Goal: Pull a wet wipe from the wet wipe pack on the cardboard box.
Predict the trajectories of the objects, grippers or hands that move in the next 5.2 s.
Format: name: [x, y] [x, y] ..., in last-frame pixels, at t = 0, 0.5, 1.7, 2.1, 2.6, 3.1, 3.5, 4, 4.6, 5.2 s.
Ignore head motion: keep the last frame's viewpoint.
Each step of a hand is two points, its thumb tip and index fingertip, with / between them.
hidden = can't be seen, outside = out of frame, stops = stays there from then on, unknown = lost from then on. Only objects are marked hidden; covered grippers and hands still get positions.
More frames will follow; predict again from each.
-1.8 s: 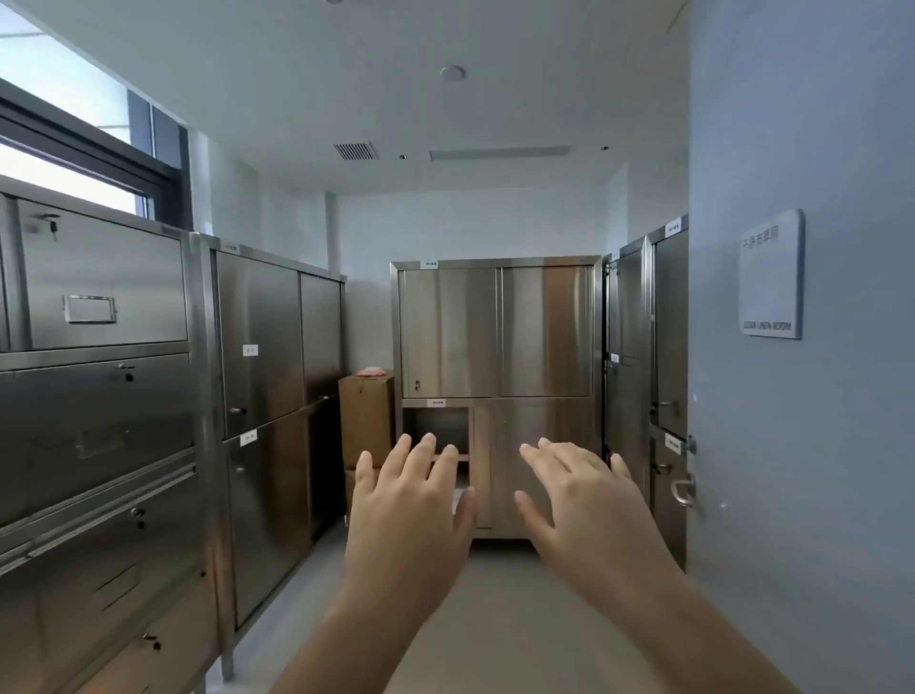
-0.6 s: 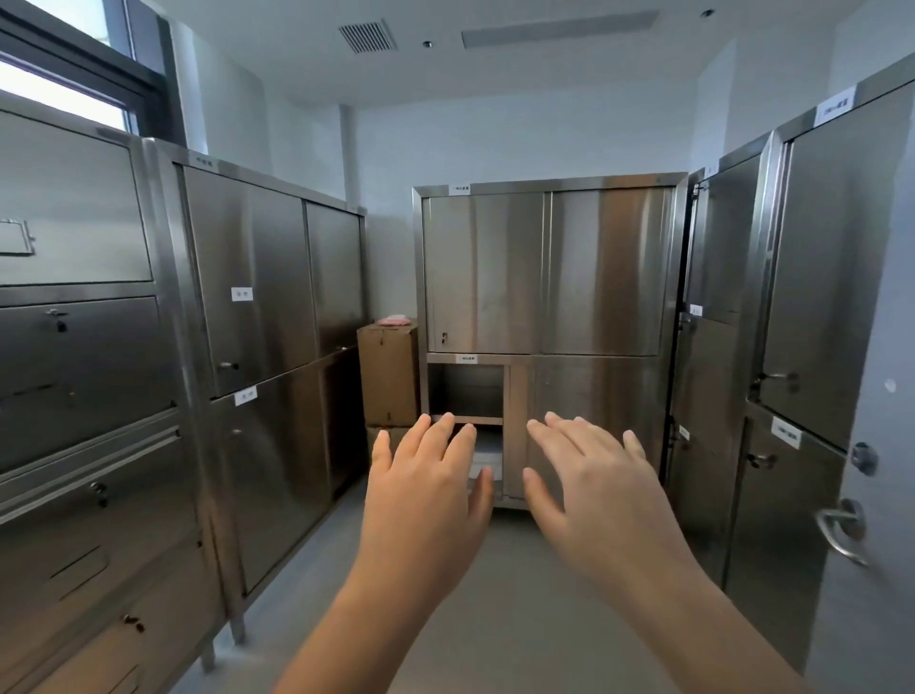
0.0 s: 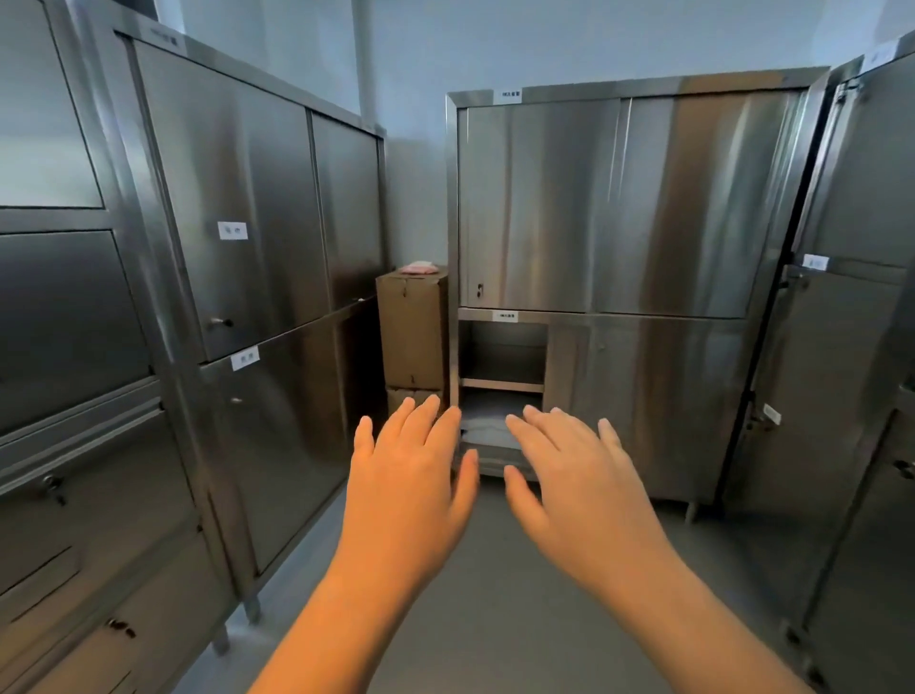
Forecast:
left hand: [475, 437]/[460, 382] [426, 385]/[421, 361] [404, 302]/[401, 294] [387, 298]/[385, 290] [391, 281]/[389, 275] [402, 281]/[400, 276] [400, 271]/[400, 267] [410, 263]/[411, 258] stops
right hand: [498, 455]/[497, 391] [449, 400]/[453, 372] [408, 301]/[408, 290] [392, 296]/[393, 288] [395, 284]/[396, 276] [409, 285]/[410, 277] [406, 278]/[409, 272] [414, 263]/[417, 259] stops

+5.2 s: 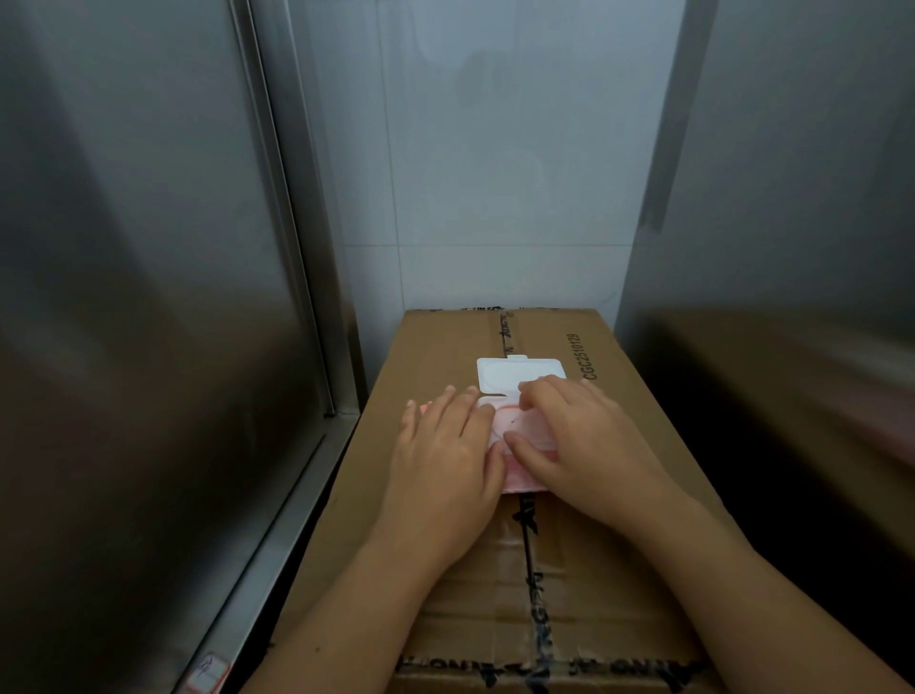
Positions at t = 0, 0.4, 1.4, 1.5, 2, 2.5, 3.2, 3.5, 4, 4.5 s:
white wet wipe: hidden hidden hidden hidden hidden hidden [544, 418] [539, 408] [551, 370] [574, 323]
left hand: [504, 425]/[500, 375] [501, 433]/[500, 393] [506, 431]/[508, 388] [505, 431]/[507, 389] [506, 432]/[506, 393] [506, 433]/[507, 394] [512, 431]/[512, 392] stops
right hand: [505, 428]/[514, 409] [522, 416]/[536, 404] [540, 410]/[546, 427] [534, 416]/[545, 425] [540, 415]/[519, 410] [534, 412]/[523, 408] [537, 393]/[536, 404] [539, 374]/[536, 384] [573, 302]/[568, 310] [620, 214]/[614, 211]

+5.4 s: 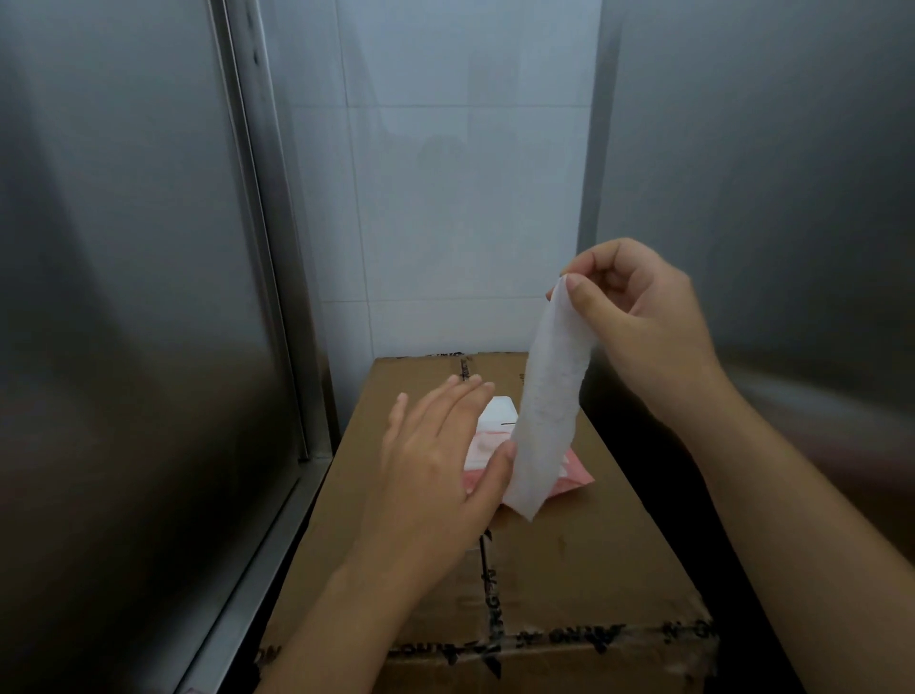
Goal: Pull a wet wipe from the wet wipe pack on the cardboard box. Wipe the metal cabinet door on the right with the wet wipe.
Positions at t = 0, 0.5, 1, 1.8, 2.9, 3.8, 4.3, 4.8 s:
white wet wipe: [549, 396] [578, 420] [580, 464] [562, 462] [602, 597] outside hidden hidden
left hand: [526, 434]/[511, 367] [662, 490]/[562, 337] [540, 433]/[586, 428] [485, 412]/[492, 383] [598, 506]/[641, 513] unknown
right hand: [563, 274]/[560, 274] [572, 310]/[576, 314] [622, 340]/[620, 340] [617, 434]/[591, 427] [563, 532]/[538, 451] outside unknown

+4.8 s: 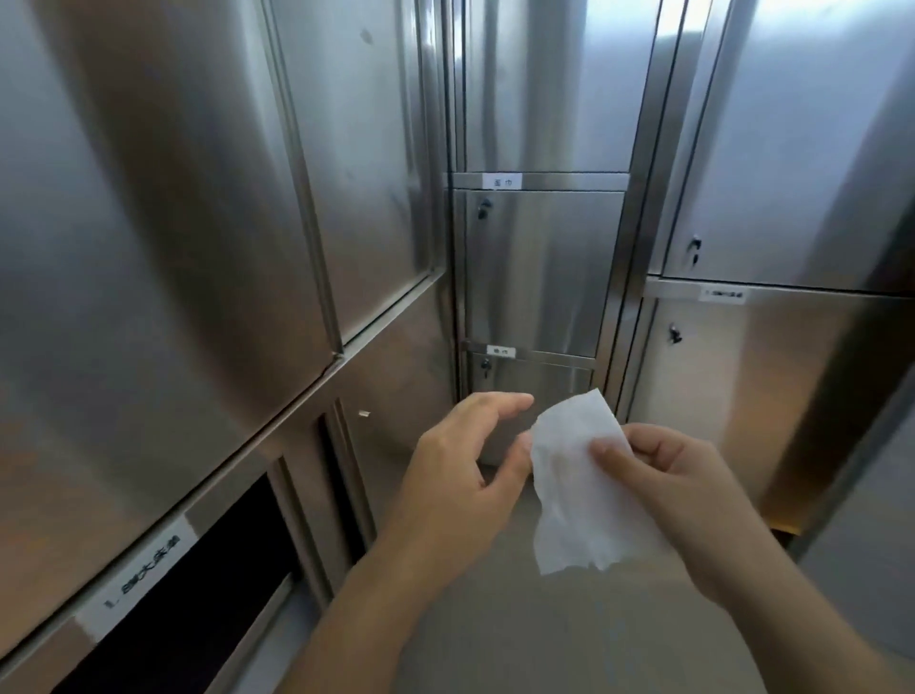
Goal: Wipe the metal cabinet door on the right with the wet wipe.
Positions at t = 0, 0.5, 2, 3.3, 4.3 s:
white wet wipe: [585, 484] [615, 360] [712, 226] [782, 8] outside
left hand: [531, 437]/[543, 397] [573, 323]/[593, 303] [689, 210]/[702, 201] [703, 44]/[713, 20] [710, 18]/outside
right hand: [588, 440]/[574, 452] [633, 331]/[616, 339] [722, 213]/[715, 212] outside/[789, 2] outside

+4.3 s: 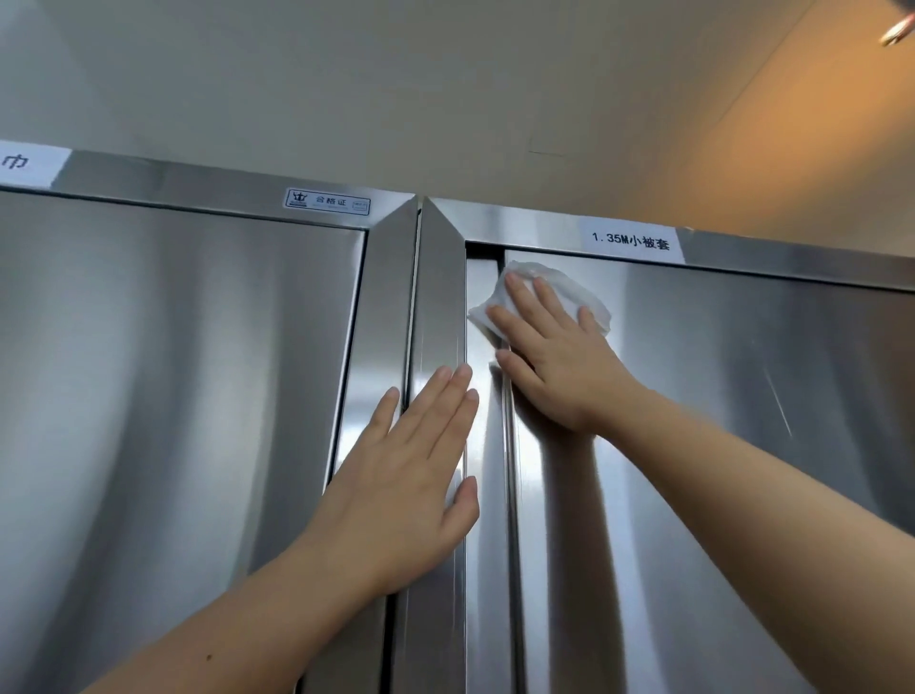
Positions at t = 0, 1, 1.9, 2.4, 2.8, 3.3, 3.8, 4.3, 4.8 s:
white wet wipe: [543, 301] [545, 295] [543, 294] [544, 297] [542, 286] [543, 318] [545, 338] [546, 345] [546, 363]
right hand: [499, 348]/[488, 299] [483, 338]/[495, 281] [479, 338]/[490, 294] [478, 344]/[491, 293] [475, 327]/[490, 276] [477, 376]/[490, 313] [484, 389]/[491, 331] [478, 396]/[487, 335] [472, 419]/[488, 354]

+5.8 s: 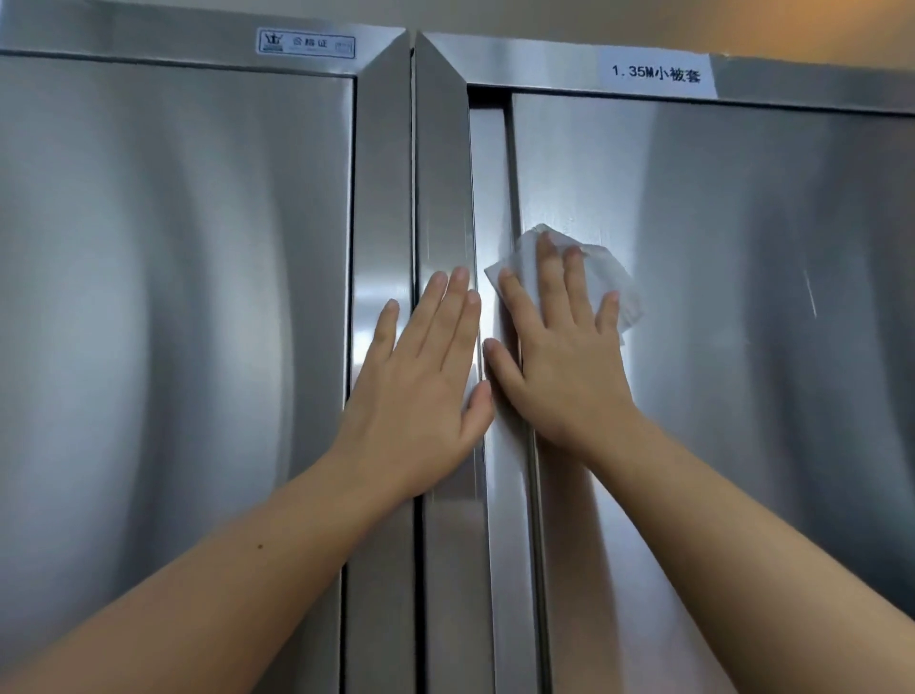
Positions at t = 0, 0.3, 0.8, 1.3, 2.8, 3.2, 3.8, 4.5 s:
white wet wipe: [565, 280] [574, 390] [575, 406] [576, 411] [595, 658] [592, 617] outside outside
left hand: [482, 372]/[463, 289] [482, 419]/[463, 331] [486, 457]/[463, 362] [487, 505]/[462, 404] [476, 650]/[460, 542] outside/[460, 595] outside/[467, 677] outside/[471, 686]
right hand: [490, 333]/[505, 261] [494, 451]/[511, 381] [499, 465]/[515, 392] [493, 468]/[515, 386] outside/[533, 618] [521, 691]/[530, 591] outside outside

